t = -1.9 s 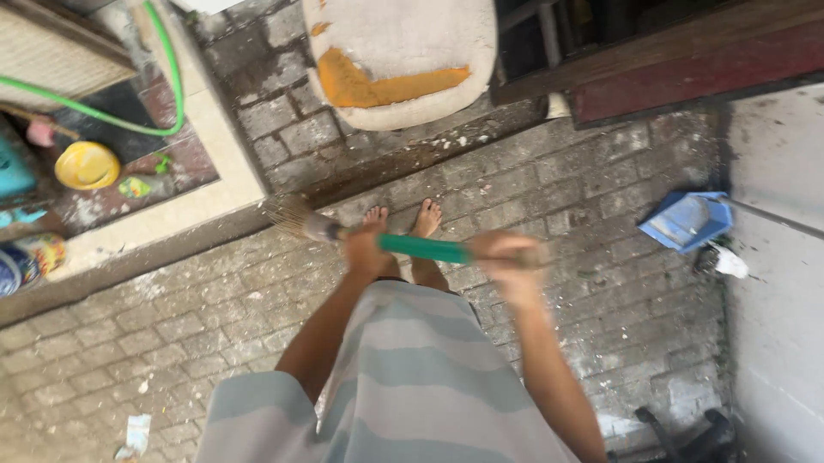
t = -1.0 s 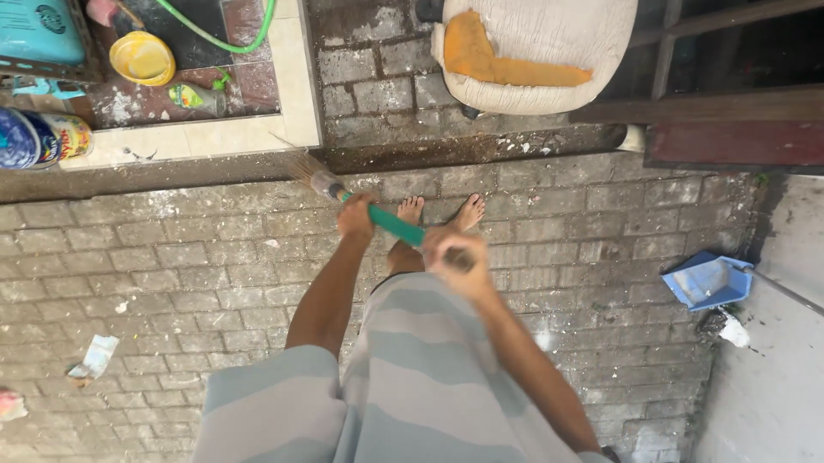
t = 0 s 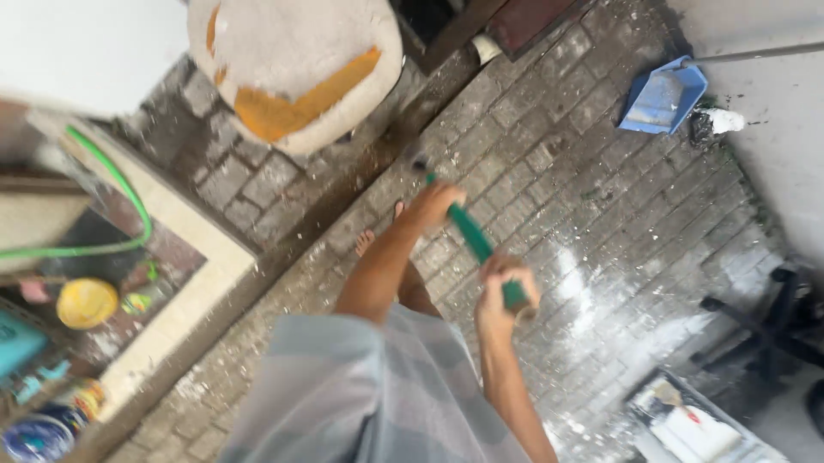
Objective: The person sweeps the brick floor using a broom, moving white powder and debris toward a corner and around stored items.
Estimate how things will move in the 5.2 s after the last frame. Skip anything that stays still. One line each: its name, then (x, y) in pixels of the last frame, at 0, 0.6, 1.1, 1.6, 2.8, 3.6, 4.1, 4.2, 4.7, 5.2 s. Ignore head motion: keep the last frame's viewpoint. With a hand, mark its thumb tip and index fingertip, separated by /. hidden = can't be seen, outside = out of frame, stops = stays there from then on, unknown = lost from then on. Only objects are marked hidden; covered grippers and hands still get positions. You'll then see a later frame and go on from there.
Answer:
green-handled stick broom: (463, 223) (484, 235) (431, 215) (439, 225) (365, 309) (302, 352) (253, 405) (222, 438) (233, 431) outside
left hand: (460, 207)/(460, 205) (479, 214)/(479, 209) (437, 205)/(438, 201) (437, 219)/(436, 215) (384, 284)/(384, 274) (344, 328)/(340, 315) (286, 376)/(278, 365) (267, 405)/(259, 399) (275, 393)/(271, 389) outside/(250, 461)
right hand: (487, 268)/(497, 280) (526, 297)/(538, 312) (435, 282)/(447, 290) (432, 291)/(441, 302) (350, 371)/(359, 382) (298, 417)/(310, 426) (265, 455)/outside outside outside outside

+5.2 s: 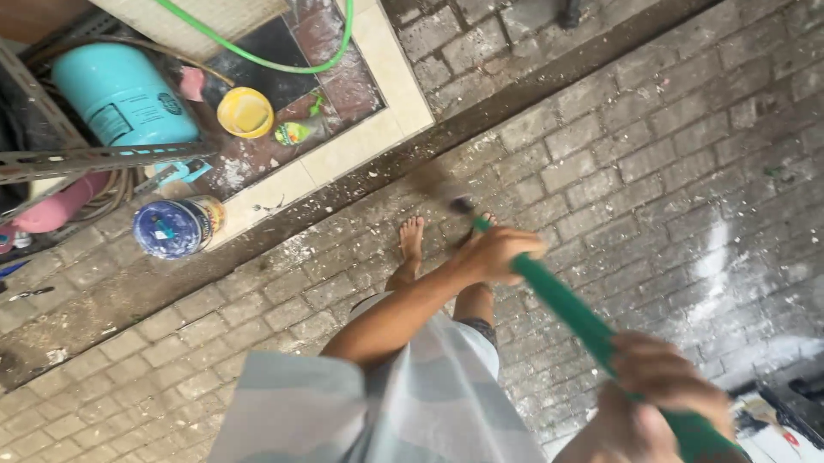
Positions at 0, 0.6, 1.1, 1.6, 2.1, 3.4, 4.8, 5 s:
green-handled stick broom: (534, 274) (421, 247) (672, 221) (719, 107) outside (709, 108) (377, 300) (358, 344)
left hand: (523, 269)/(526, 256) (424, 250)/(425, 241) (654, 208)/(642, 201) (667, 127)/(677, 115) (812, 70)/(806, 61) (660, 141)/(665, 117) (392, 282)/(392, 274) (382, 316)/(374, 313)
right hand: (630, 389)/(642, 386) (461, 267)/(472, 263) outside outside outside outside (412, 337)/(414, 345) (394, 422)/(393, 426)

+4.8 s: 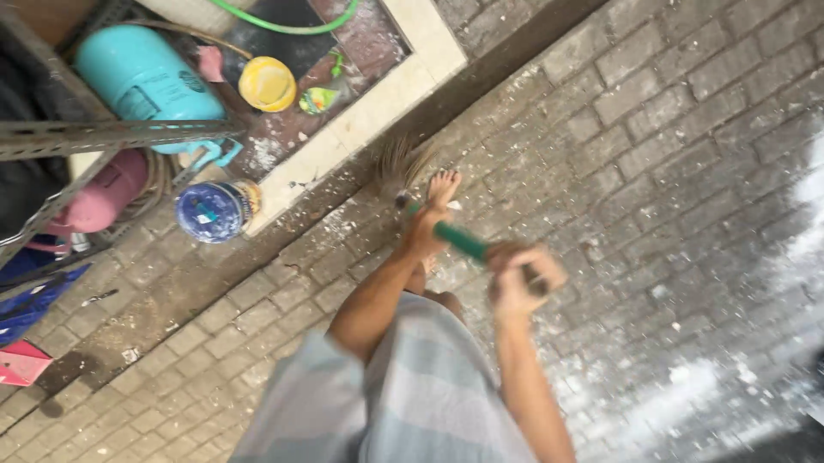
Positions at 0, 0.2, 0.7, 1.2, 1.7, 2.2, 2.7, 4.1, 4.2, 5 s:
green-handled stick broom: (451, 234) (439, 281) (358, 307) (371, 308) (307, 370) (308, 336) (413, 281) (171, 398) (156, 411) (156, 428)
left hand: (459, 222)/(459, 211) (456, 257)/(447, 254) (378, 289)/(371, 286) (401, 282)/(398, 280) (346, 340)/(338, 333) (333, 320)/(331, 301) (436, 249)/(435, 249) (209, 376)/(207, 374) (197, 387)/(192, 384) (200, 398)/(192, 398)
right hand: (511, 256)/(513, 267) (511, 354)/(510, 359) (398, 347)/(404, 354) (343, 394)/(349, 407) outside (333, 368)/(340, 370) (391, 359)/(410, 363) (165, 432)/(168, 434) (152, 452)/(154, 452) outside

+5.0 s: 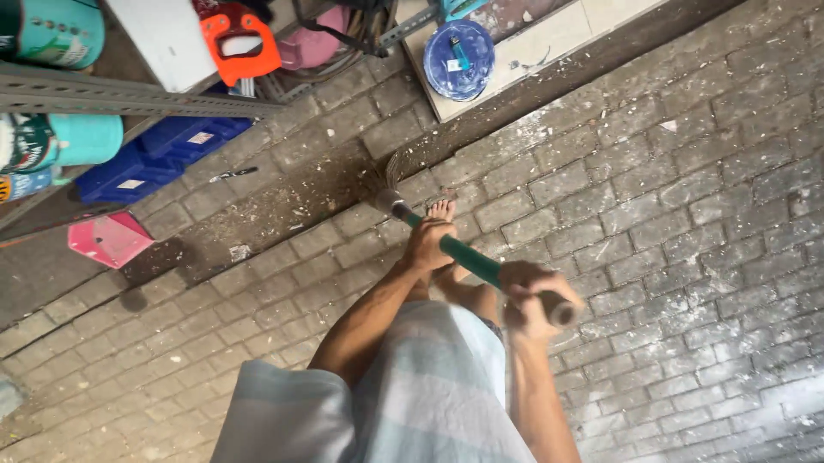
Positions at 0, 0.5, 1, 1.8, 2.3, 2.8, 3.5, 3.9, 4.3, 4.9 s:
green-handled stick broom: (458, 251) (442, 286) (366, 348) (293, 332) (315, 377) (486, 253) (712, 168) outside outside outside
left hand: (459, 246)/(453, 244) (449, 269)/(449, 266) (379, 318)/(373, 316) (326, 314)/(319, 309) (340, 349)/(338, 342) (494, 235)/(499, 230) (672, 162)/(681, 150) outside (794, 145)/(806, 129) (776, 142)/(778, 131)
right hand: (532, 292)/(537, 296) (475, 344)/(475, 347) (393, 438)/(400, 438) (254, 426)/(272, 427) outside (511, 303)/(514, 312) outside/(821, 201) outside outside outside

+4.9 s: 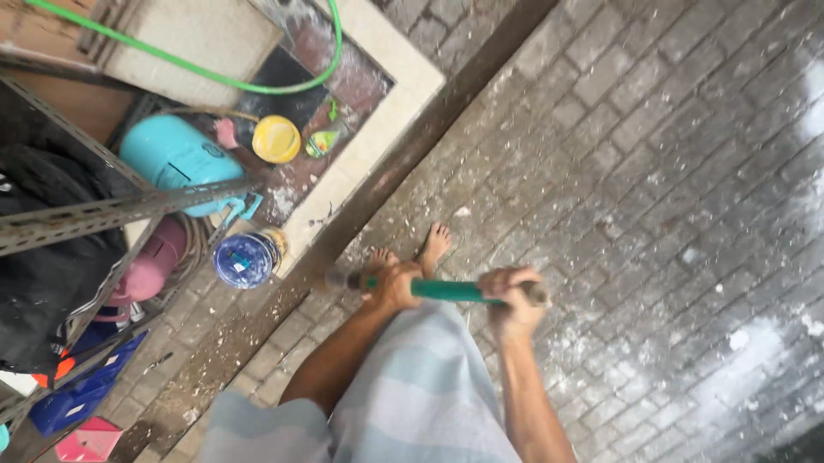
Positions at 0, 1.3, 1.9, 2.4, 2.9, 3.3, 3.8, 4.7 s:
green-handled stick broom: (430, 289) (629, 39) outside outside outside outside outside outside
left hand: (430, 285)/(431, 275) (602, 74)/(610, 49) outside outside outside outside outside outside
right hand: (508, 285)/(515, 287) outside/(743, 7) outside outside outside outside outside outside

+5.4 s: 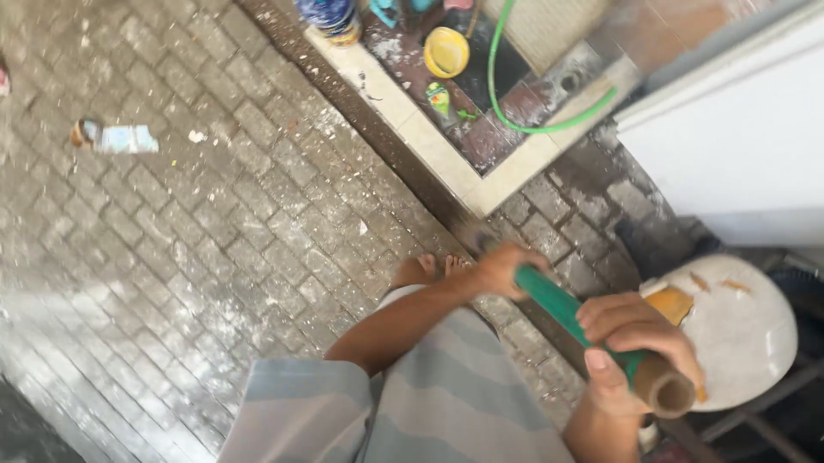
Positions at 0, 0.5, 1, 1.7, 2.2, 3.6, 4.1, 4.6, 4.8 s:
green-handled stick broom: (536, 286) (370, 136) outside outside outside outside outside outside outside
left hand: (530, 289)/(541, 270) (392, 161)/(399, 139) (318, 25)/(316, 2) outside outside outside outside outside outside
right hand: (607, 339)/(639, 338) (334, 126)/(346, 125) outside outside outside outside outside outside outside

